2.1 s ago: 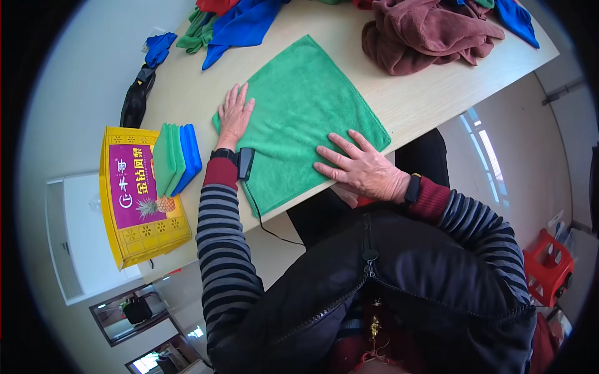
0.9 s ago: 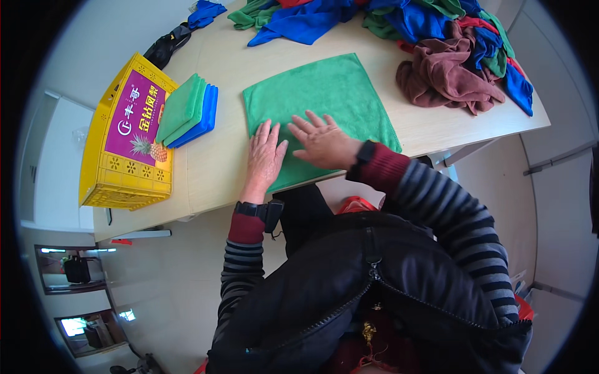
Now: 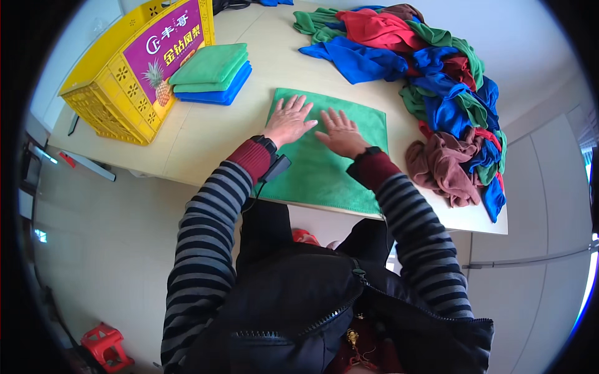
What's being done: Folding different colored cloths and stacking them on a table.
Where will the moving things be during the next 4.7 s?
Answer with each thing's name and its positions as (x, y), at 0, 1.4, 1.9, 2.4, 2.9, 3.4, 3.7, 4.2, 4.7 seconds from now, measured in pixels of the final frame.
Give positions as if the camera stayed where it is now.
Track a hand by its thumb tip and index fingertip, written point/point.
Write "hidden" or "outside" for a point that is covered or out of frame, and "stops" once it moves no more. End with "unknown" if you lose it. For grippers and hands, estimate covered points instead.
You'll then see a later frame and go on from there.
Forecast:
green square microfiber cloth: (323, 150) (323, 150) (323, 150) (323, 150) (323, 150) (318, 165) (319, 174) (319, 151) (319, 151)
left hand: (313, 123)/(307, 103) (291, 111)/(285, 92) (292, 150)/(289, 127) (302, 172)/(302, 146) (278, 185)/(279, 158) (248, 199)/(257, 191) (245, 196)/(249, 187) (270, 124)/(267, 122) (261, 144)/(254, 145)
right hand: (315, 135)/(325, 113) (358, 138)/(367, 119) (346, 167)/(353, 143) (325, 187)/(334, 160) (368, 196)/(379, 174) (374, 223)/(370, 199) (388, 223)/(381, 210) (374, 145)/(378, 148) (378, 168)/(386, 160)

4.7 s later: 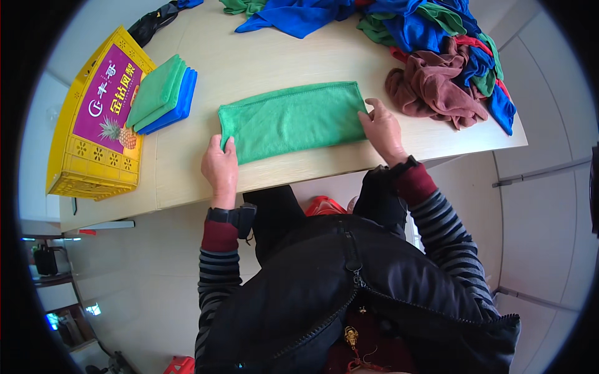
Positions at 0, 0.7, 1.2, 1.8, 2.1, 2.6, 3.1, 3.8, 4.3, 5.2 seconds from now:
green square microfiber cloth: (294, 120) (296, 129) (295, 131) (298, 131) (298, 131) (298, 131) (298, 131) (299, 129) (292, 132) (304, 119)
left hand: (231, 139)/(226, 142) (228, 150)/(222, 153) (224, 155)/(213, 150) (291, 138)/(288, 116) (270, 136)/(259, 114) (257, 137)/(244, 116) (294, 140)/(286, 117) (238, 144)/(223, 147) (222, 135)/(227, 126) (321, 104)/(312, 76)
right hand: (361, 114)/(368, 103) (369, 124)/(372, 110) (372, 125)/(376, 111) (291, 146)/(295, 118) (321, 127)/(329, 101) (347, 120)/(359, 96) (309, 144)/(310, 118) (305, 144)/(307, 118) (282, 170)/(293, 131) (291, 204)/(288, 175)

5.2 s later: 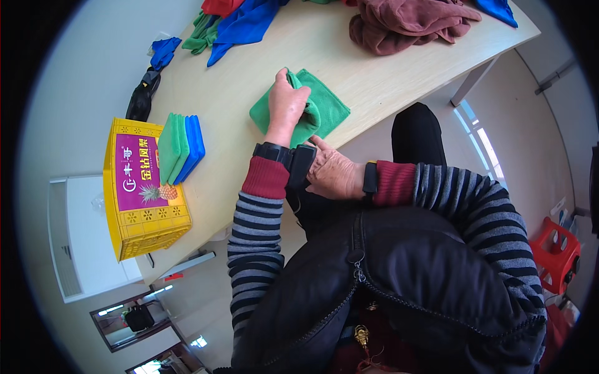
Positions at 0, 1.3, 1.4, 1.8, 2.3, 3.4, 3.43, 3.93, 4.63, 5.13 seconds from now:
left hand: (302, 89)/(282, 69) (306, 139)/(286, 113) (307, 142)/(284, 114) (304, 140)/(283, 114) (293, 105)/(282, 90) (299, 152)/(293, 131) (300, 152)/(293, 131) (305, 156)/(297, 132) (314, 175)/(306, 149) (305, 175)/(301, 153)
right hand: (315, 192)/(302, 166) (282, 139)/(282, 111) (289, 131)/(288, 102) (300, 120)/(302, 88) (303, 118)/(300, 89) (304, 118)/(301, 90) (304, 118)/(301, 90) (308, 118)/(304, 89) (293, 124)/(285, 96) (294, 119)/(288, 92)

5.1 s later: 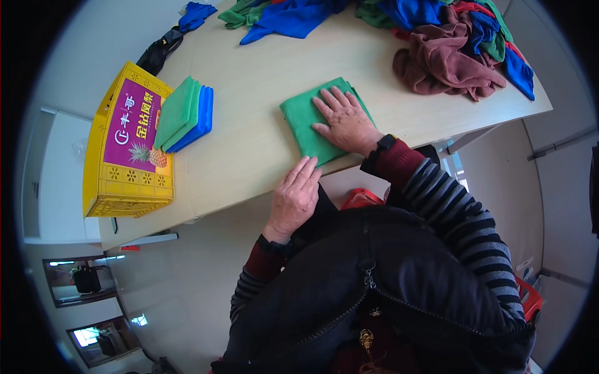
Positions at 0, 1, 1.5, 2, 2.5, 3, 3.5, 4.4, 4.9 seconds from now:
left hand: (312, 185)/(316, 163) (331, 125)/(308, 103) (333, 148)/(307, 119) (330, 153)/(307, 124) (325, 168)/(303, 137) (323, 171)/(313, 141) (305, 154)/(304, 135) (297, 119)/(288, 103) (317, 145)/(309, 119)
right hand: (315, 128)/(316, 100) (326, 126)/(322, 100) (320, 128)/(318, 101) (336, 127)/(338, 100) (352, 129)/(355, 101) unknown

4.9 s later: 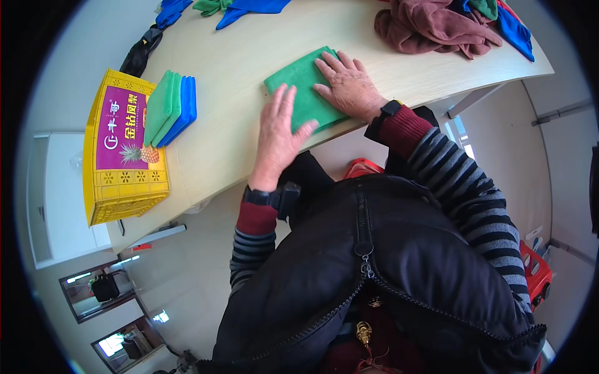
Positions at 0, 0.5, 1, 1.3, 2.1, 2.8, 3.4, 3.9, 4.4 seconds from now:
left hand: (303, 114)/(290, 88) (307, 130)/(304, 107) (302, 132)/(299, 110) (300, 133)/(299, 112) (295, 136)/(300, 113) (295, 140)/(300, 114) unknown
right hand: (317, 87)/(320, 60) (317, 87)/(320, 61) (320, 125)/(307, 98) (337, 113)/(320, 93) (358, 120)/(340, 98) (370, 127)/(355, 108) (307, 96)/(315, 65) unknown

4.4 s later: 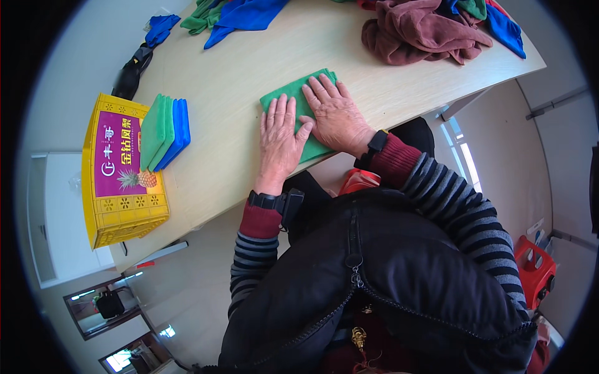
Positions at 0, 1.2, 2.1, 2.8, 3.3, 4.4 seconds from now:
green square microfiber cloth: (306, 115) (289, 117) stops
left hand: (311, 123)/(291, 98) (264, 150)/(247, 140) (292, 114)/(277, 93) (257, 127)/(240, 113) (270, 140)/(255, 122) (257, 155)/(256, 155)
right hand: (304, 117)/(307, 86) (303, 114)/(299, 92) (293, 124)/(297, 90) (301, 114)/(302, 83) (292, 133)/(289, 105) unknown

